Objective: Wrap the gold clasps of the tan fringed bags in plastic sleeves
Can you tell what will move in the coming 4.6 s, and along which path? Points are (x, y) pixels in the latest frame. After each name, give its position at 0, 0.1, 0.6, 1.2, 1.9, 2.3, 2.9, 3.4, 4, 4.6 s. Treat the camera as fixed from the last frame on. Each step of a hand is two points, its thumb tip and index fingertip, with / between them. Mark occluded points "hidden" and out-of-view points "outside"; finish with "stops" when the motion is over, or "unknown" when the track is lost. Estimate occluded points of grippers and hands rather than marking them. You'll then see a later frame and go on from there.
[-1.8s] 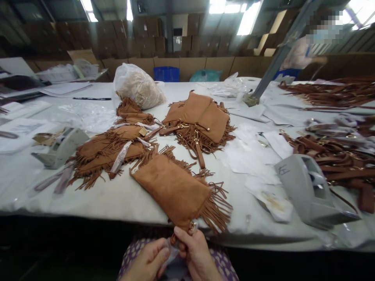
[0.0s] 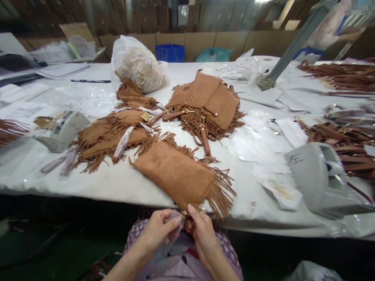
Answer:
tan fringed bag: (176, 175) (175, 176) (171, 172) stops
small translucent plastic sleeve: (173, 230) (173, 233) (161, 233) (158, 247) (161, 231) (162, 226) (164, 225) (164, 223) (171, 214) (162, 222)
left hand: (183, 216)/(181, 225) (184, 217)/(183, 225) (182, 208)/(183, 209) (177, 211)/(172, 216) (175, 220)/(173, 232) (176, 210)/(177, 224) (173, 208)/(171, 220) (169, 209)/(170, 226) (165, 225)/(173, 211) (146, 233)/(150, 218)
right hand: (190, 204)/(187, 222) (187, 207)/(189, 227) (185, 196)/(186, 212) (174, 211)/(178, 229) (173, 210)/(177, 212) (172, 207)/(175, 204) (171, 211)/(174, 214) (168, 210)/(172, 222) (168, 211)/(172, 220) (168, 207)/(173, 215)

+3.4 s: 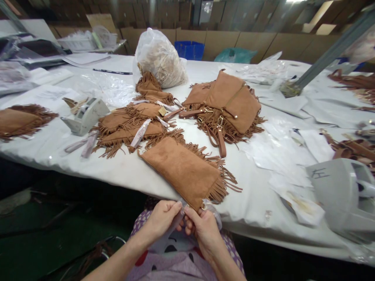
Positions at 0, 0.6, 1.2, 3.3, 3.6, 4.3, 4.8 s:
tan fringed bag: (183, 170) (182, 170) (182, 169) (172, 170) (179, 171) stops
small translucent plastic sleeve: (179, 217) (186, 210) (177, 216) (186, 214) (185, 212) (181, 216) (182, 214)
piece of clear tape: hidden hidden hidden (373, 268) (212, 227) (184, 214) (183, 213)
left hand: (186, 204)/(184, 222) (180, 219)/(187, 208) (159, 224)/(162, 211) (191, 214)/(183, 227) (187, 212)/(184, 217) (183, 214)/(185, 219) (182, 213)/(187, 211)
right hand: (184, 206)/(186, 218) (184, 206)/(187, 216) (185, 202)/(187, 211) (369, 264)/(369, 271) (215, 230)/(213, 238) (186, 210)/(188, 224) (185, 210)/(188, 225)

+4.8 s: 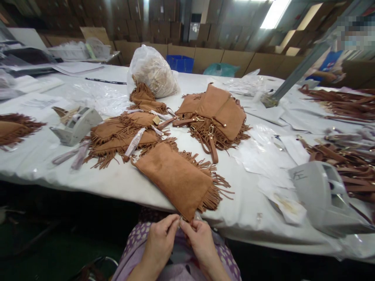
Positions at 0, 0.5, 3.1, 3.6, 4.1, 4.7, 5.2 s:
tan fringed bag: (176, 178) (174, 178) (131, 111) stops
tan fringed bag: hidden hidden (238, 102) (238, 105) (212, 145) (191, 174) (192, 175)
long plastic strap sleeve: hidden hidden (229, 116) (229, 122) (202, 166) (183, 216) (181, 229)
left hand: (178, 221)/(182, 219) (181, 219)/(180, 221) (230, 100)/(221, 102) (233, 102)/(229, 103) (205, 131)/(204, 131) (184, 219)/(183, 208) (180, 233)/(178, 235)
right hand: (180, 218)/(184, 233) (194, 230)/(190, 232) unknown

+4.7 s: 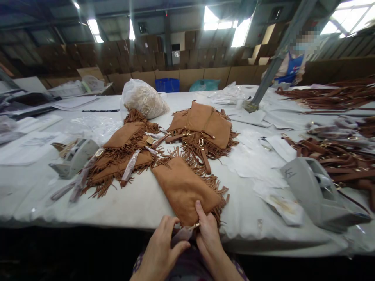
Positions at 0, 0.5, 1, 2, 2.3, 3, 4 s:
long plastic strap sleeve: (182, 235) (181, 250) (164, 262) (171, 250) (172, 249) (169, 243) (177, 231)
left hand: (183, 239)/(181, 226) (180, 254)/(179, 258) (170, 246)/(170, 259) (180, 226)/(178, 238) (181, 224)/(181, 237) (170, 235)/(170, 249) (168, 250)/(178, 235)
right hand: (196, 200)/(194, 199) (197, 196)/(196, 194) (202, 233)/(203, 250) (179, 237)/(176, 240) (178, 236)/(178, 247) (171, 231)/(174, 246) (172, 229)/(174, 243)

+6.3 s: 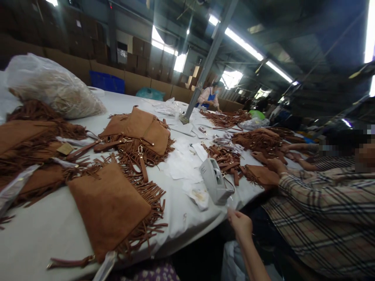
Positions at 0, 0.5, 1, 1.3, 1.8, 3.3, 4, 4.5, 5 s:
tan fringed bag: hidden (107, 202) (108, 201) (107, 201) (105, 204) (110, 204) (111, 199) (112, 195) (113, 195)
long plastic strap sleeve: hidden (102, 267) (103, 267) (97, 274) (93, 276) (133, 246) (143, 243) stops
piece of clear tape: (227, 205) outside outside outside hidden hidden hidden hidden hidden
right hand: (229, 206)/(228, 213) outside (94, 278)/outside outside (105, 265)/outside (130, 253)/(125, 242) (201, 190)/(201, 188) (187, 163)/(190, 166) (181, 168)/(182, 171)

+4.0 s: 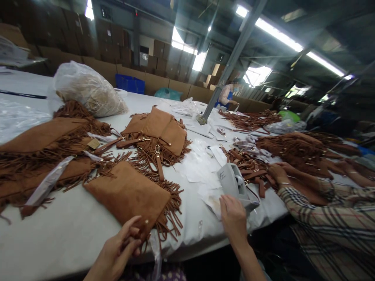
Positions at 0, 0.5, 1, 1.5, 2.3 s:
small translucent plastic sleeve: hidden (195, 175) (194, 174) (155, 205) (167, 210)
left hand: (136, 235)/(141, 219) (153, 237)/(157, 241) (151, 219)/(153, 229) (151, 217)/(152, 225) (147, 219)/(149, 229)
right hand: (221, 199)/(220, 196) (204, 167)/(207, 170) (199, 172)/(199, 175) (156, 219)/(154, 223) (159, 213)/(160, 222)

